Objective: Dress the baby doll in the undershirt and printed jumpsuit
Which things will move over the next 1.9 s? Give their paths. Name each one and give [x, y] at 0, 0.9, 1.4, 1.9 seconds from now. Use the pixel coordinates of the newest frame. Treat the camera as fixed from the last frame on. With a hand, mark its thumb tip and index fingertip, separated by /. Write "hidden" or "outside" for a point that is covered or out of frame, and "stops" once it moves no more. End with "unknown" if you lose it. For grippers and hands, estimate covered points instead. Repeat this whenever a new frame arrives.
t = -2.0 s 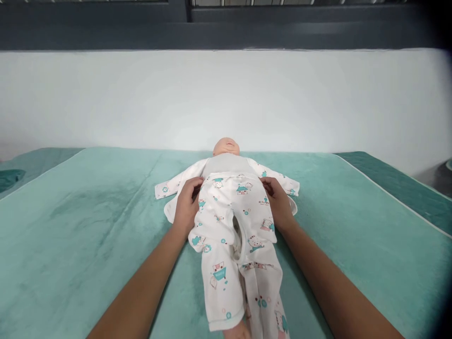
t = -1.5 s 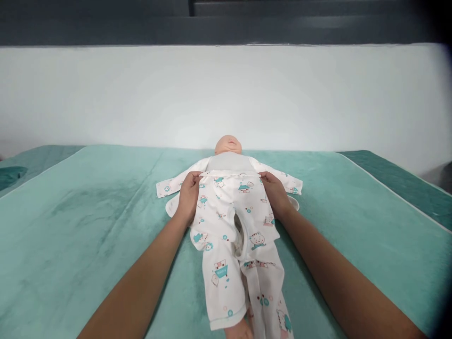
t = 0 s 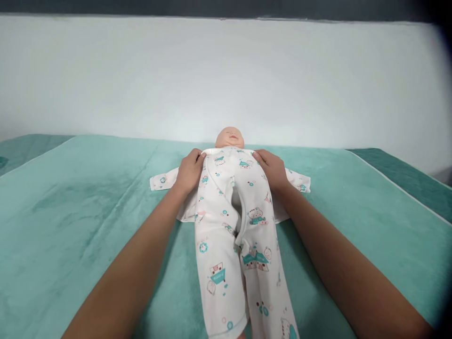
left hand: [206, 154]/[206, 161] [209, 166]/[217, 153] [205, 181]/[209, 170] [209, 189]/[209, 181]
right hand: [255, 153]/[250, 159] [252, 161]/[242, 154] [265, 181]/[259, 175] [260, 184]/[254, 181]

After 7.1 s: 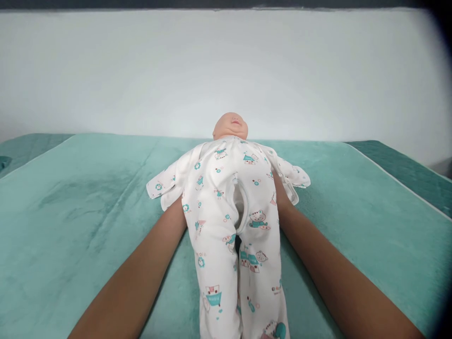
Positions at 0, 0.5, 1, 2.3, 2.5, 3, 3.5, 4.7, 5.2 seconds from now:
white printed baby pants: [233, 224] [231, 217] [233, 217] [236, 237] [233, 242] [233, 252] [235, 247] [236, 236] [236, 225]
right hand: [254, 173]/[250, 170] [254, 173]/[250, 167] [258, 175]/[257, 162] [270, 294]/[266, 287] outside outside outside/[275, 325] [292, 256]/[284, 245] [256, 212]/[252, 209]

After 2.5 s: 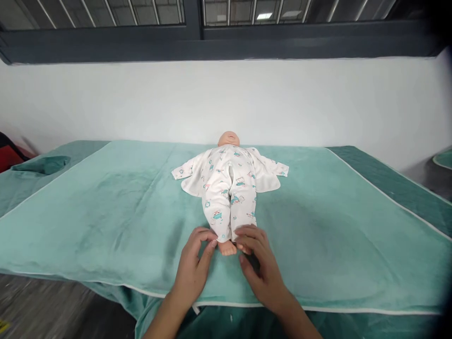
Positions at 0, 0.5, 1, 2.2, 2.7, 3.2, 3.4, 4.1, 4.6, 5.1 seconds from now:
white printed baby shirt: [230, 166] [230, 166] [230, 166] [230, 166] [230, 166] [230, 166] [230, 166] [229, 170] [228, 170] [225, 176]
left hand: [214, 241]/[218, 242] [212, 263]/[209, 247] [220, 263]/[219, 248] [204, 205]/[208, 197] [219, 194]/[221, 190] [219, 191]/[218, 190] [214, 193]/[213, 197] [189, 186]/[190, 181] stops
right hand: [242, 254]/[234, 243] [232, 253]/[228, 254] [255, 256]/[252, 239] [267, 211]/[264, 207] [248, 192]/[246, 191] [257, 196]/[255, 202] [255, 196]/[254, 202] [264, 179]/[270, 173] [268, 161]/[269, 171] [231, 150]/[232, 161]

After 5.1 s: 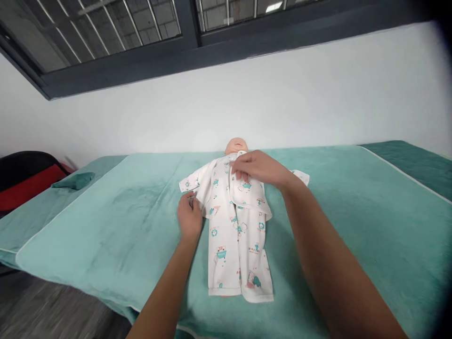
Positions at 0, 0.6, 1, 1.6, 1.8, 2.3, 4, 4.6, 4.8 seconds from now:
left hand: [194, 200]/[193, 194] [200, 193]/[194, 190] [204, 180]/[202, 185] [222, 216]/[226, 208] [222, 220]/[226, 224] [197, 192]/[192, 177] [168, 185]/[173, 180] stops
right hand: [233, 166]/[235, 178] [234, 171]/[235, 157] unknown

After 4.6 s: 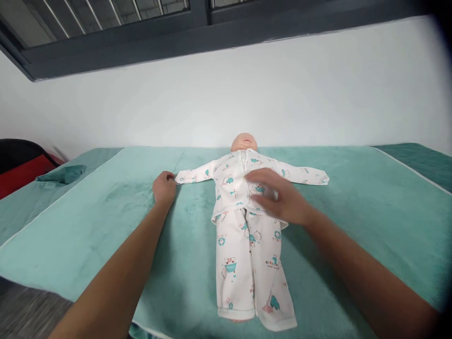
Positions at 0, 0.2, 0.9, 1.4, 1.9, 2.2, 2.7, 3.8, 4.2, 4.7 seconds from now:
left hand: [170, 182]/[175, 177] [168, 181]/[174, 176] [171, 181]/[175, 177] [171, 174]/[170, 171] [219, 209]/[215, 217] [209, 201]/[203, 213] [238, 147]/[238, 151] [241, 150]/[240, 152] stops
right hand: [257, 196]/[249, 181] [238, 207]/[228, 208] [251, 175]/[252, 185] [250, 154]/[252, 157] [253, 145]/[252, 149] [250, 148]/[248, 152] [250, 147]/[245, 149] [248, 149]/[244, 151] stops

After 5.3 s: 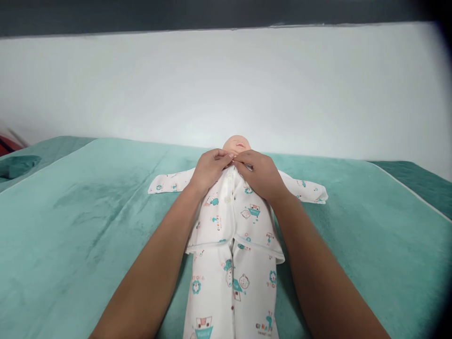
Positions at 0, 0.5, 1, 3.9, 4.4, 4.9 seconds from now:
left hand: [235, 155]/[235, 159] [235, 160]/[234, 159] [234, 159]/[236, 156] [231, 164]/[240, 163] [232, 164]/[239, 162] [224, 165]/[240, 164]
right hand: [238, 162]/[230, 167] [234, 171]/[227, 175] [244, 170]/[233, 168] unknown

